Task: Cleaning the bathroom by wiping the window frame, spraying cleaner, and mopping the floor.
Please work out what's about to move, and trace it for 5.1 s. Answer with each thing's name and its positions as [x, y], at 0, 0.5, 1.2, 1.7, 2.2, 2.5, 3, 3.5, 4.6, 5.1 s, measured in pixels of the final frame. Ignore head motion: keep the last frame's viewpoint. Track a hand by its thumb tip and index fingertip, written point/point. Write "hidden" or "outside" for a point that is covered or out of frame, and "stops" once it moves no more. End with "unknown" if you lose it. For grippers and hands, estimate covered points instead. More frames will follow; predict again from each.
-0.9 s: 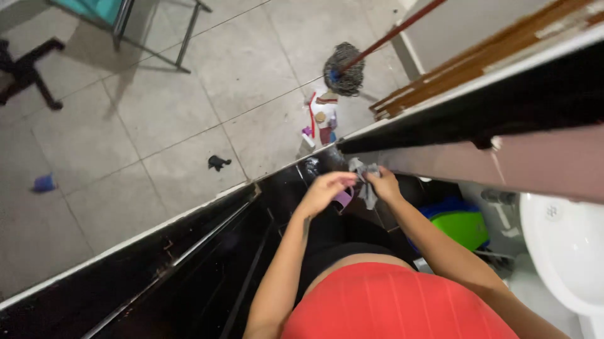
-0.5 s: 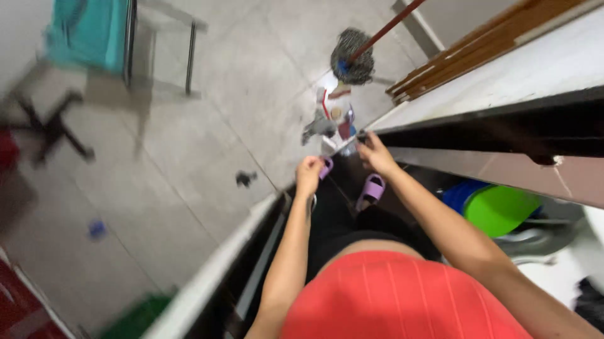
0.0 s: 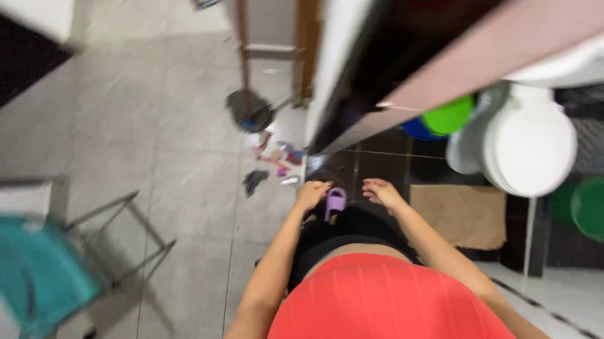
string mop with red-brown handle: [246, 80] [246, 80] [246, 80] [324, 98] [354, 141] [390, 181] [484, 247] [537, 257] [490, 199] [487, 251]
left hand: [330, 185]/[328, 192] [328, 177]/[327, 178] [304, 137]/[305, 136] [311, 145]/[300, 134] [340, 153]/[334, 150] [386, 190]/[377, 187] [493, 262]/[492, 254] [531, 252]/[544, 235] [511, 201]/[506, 194] [509, 258]/[508, 254]
right hand: [368, 183]/[365, 180] [351, 187]/[348, 184] [321, 45]/[347, 42] [353, 81]/[352, 84] [433, 120]/[480, 81] [361, 211]/[369, 190] [418, 233]/[425, 232] [454, 220]/[487, 232] [445, 183]/[447, 185] [444, 234]/[443, 242]

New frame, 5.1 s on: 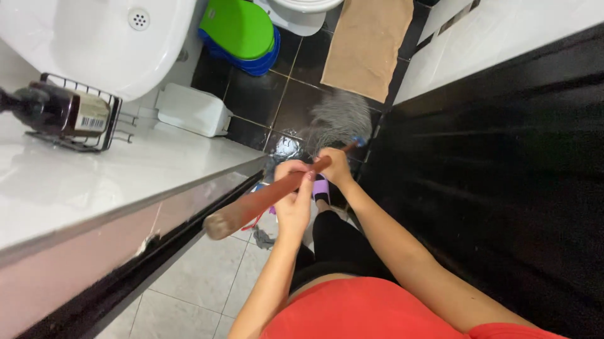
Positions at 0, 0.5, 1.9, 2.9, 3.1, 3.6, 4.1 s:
string mop with red-brown handle: [316, 167] [281, 191] [308, 198] [303, 198] [275, 218] [172, 268] [134, 245]
left hand: [315, 172]/[309, 172] [285, 219]/[282, 222] [336, 241]/[333, 241] [327, 217]/[315, 195] [300, 225]/[298, 219] [178, 292]/[177, 288] [140, 256]/[123, 252]
right hand: [313, 161]/[321, 164] [270, 184]/[278, 185] [299, 220]/[304, 213] [209, 212]/[247, 215] [119, 272]/[138, 252] [190, 278]/[179, 267] [153, 256]/[140, 254]

